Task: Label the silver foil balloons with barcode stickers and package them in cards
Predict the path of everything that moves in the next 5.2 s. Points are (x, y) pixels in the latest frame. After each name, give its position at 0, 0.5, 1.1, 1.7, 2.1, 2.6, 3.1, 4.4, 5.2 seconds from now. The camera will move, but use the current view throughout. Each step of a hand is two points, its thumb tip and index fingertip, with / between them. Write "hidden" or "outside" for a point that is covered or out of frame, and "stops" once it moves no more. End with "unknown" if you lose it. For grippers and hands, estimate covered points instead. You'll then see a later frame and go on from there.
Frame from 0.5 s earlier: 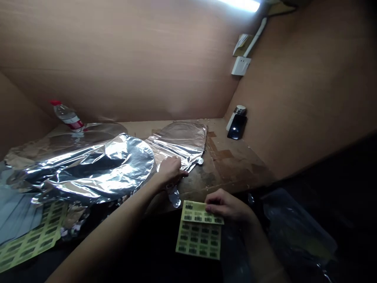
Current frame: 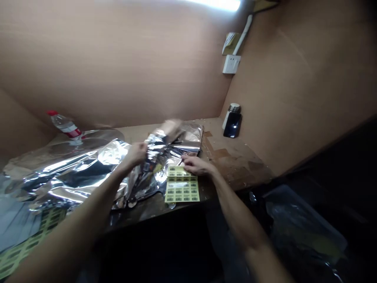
yellow barcode sticker sheet: (182, 185) (167, 216) (153, 234) (171, 231) (188, 230) (194, 210) (193, 202) (227, 183) (192, 212)
silver foil balloon: (154, 156) (75, 171) stops
silver foil balloon: hidden (166, 154) (166, 154) (166, 154) (166, 154) (169, 152) (169, 153) (173, 161) (178, 156)
right hand: (184, 170)/(189, 172) (168, 185)/(168, 189) (148, 206)/(142, 203) (165, 183)/(171, 180) (193, 206)/(201, 211) (198, 188)/(203, 190) (197, 179)/(199, 182) (233, 175)/(235, 181) (192, 187)/(188, 188)

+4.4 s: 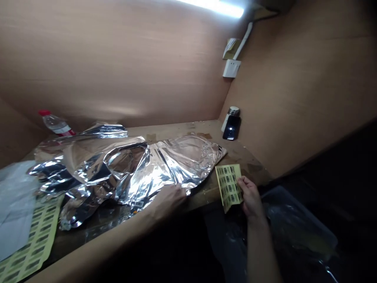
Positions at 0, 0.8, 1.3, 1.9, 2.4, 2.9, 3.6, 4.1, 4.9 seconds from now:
yellow barcode sticker sheet: (230, 186) (196, 217) (186, 222) (164, 216) (126, 255) (108, 281) outside (141, 277) (194, 252)
silver foil balloon: (176, 165) (182, 160) (182, 159) (51, 175) stops
left hand: (180, 194)/(181, 198) (174, 170)/(177, 172) (164, 176)/(169, 179) (112, 194)/(112, 174) (120, 219)/(129, 207) (103, 240)/(115, 223) (103, 252)/(116, 227) unknown
right hand: (236, 179)/(238, 185) (195, 192)/(191, 192) (186, 194)/(187, 197) (169, 193)/(177, 197) (152, 212)/(144, 208) (142, 228)/(132, 222) (136, 219)/(132, 221) (143, 202)/(150, 199) (204, 230)/(207, 234)

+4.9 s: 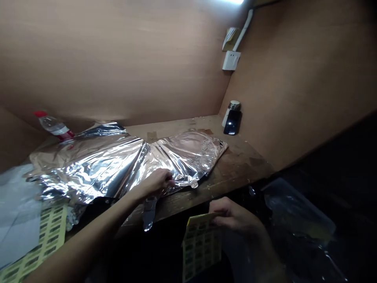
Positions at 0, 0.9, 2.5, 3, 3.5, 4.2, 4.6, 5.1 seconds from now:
yellow barcode sticker sheet: (201, 245) (208, 227) (177, 249) (147, 245) (146, 241) (133, 272) (147, 259) (148, 276)
silver foil balloon: (177, 161) (178, 160) (87, 168) stops
left hand: (174, 183)/(169, 185) (187, 175)/(186, 179) unknown
right hand: (211, 224)/(213, 227) (217, 215)/(213, 216) (182, 211)/(187, 216) (158, 229)/(149, 215) (157, 216)/(153, 215) (148, 235)/(139, 237) (144, 199)/(147, 201) (157, 245)/(158, 239)

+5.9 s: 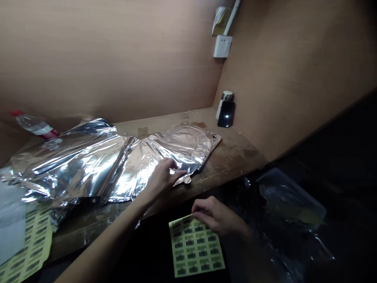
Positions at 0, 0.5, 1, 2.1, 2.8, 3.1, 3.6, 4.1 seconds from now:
yellow barcode sticker sheet: (196, 247) (197, 216) (199, 219) (150, 237) (118, 259) (115, 264) (140, 259) (151, 254)
silver foil balloon: (165, 161) (165, 160) (166, 161) (62, 173) stops
left hand: (184, 172)/(177, 172) (192, 167)/(187, 165) (197, 172)/(198, 171) (65, 186)/(69, 182) (104, 227)/(114, 229) (105, 229)/(115, 229) (135, 246)/(140, 247) (145, 207)/(152, 201)
right hand: (195, 215)/(195, 220) (205, 201)/(205, 205) (205, 202)/(205, 207) (157, 201)/(159, 206) (126, 224)/(114, 216) (126, 229)/(112, 229) (133, 198)/(136, 201) (164, 224)/(170, 232)

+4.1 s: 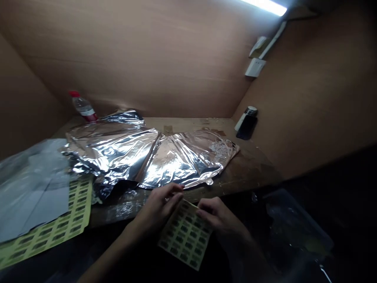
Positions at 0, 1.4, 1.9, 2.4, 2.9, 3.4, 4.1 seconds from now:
yellow barcode sticker sheet: (186, 236) (212, 205) (187, 235) (167, 241) (176, 242) (185, 244) (214, 197)
silver foil balloon: (186, 160) (150, 136) (115, 146) stops
silver foil balloon: hidden (185, 160) (185, 160) (185, 160) (185, 160) (185, 160) (195, 156)
left hand: (182, 194)/(185, 191) (127, 118)/(123, 123) (157, 191)/(162, 193) (155, 204)/(162, 213) (162, 225)/(168, 223) (177, 201)/(182, 199) (203, 175)/(197, 173)
right hand: (197, 213)/(201, 221) (212, 186)/(210, 188) (193, 204)/(202, 212) (165, 211)/(157, 207) (164, 187)/(166, 190) (194, 219)/(194, 221) (219, 192)/(219, 193)

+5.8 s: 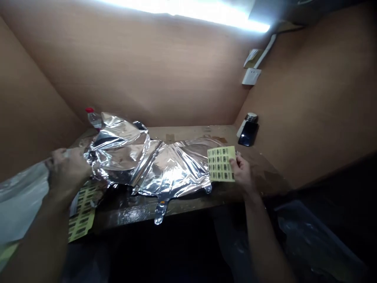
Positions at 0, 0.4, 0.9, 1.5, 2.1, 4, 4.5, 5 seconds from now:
yellow barcode sticker sheet: (221, 164) (161, 236) (145, 242) (165, 246) (209, 256) (216, 178) (167, 218) (159, 228)
silver foil balloon: (180, 165) (180, 165) (180, 165) (180, 165) (187, 165) (120, 148) stops
left hand: (87, 156)/(83, 149) (160, 208)/(161, 213) (139, 210)/(142, 215) (158, 237)/(170, 234) (198, 193)/(201, 192) (95, 158)/(93, 158) (159, 207)/(160, 195) (155, 203)/(154, 209)
right hand: (223, 162)/(220, 165) (172, 211)/(167, 207) (167, 217)/(159, 217) (161, 193)/(163, 193) (214, 235)/(218, 240) (222, 170)/(218, 176) (174, 217)/(172, 192) (171, 209)/(163, 203)

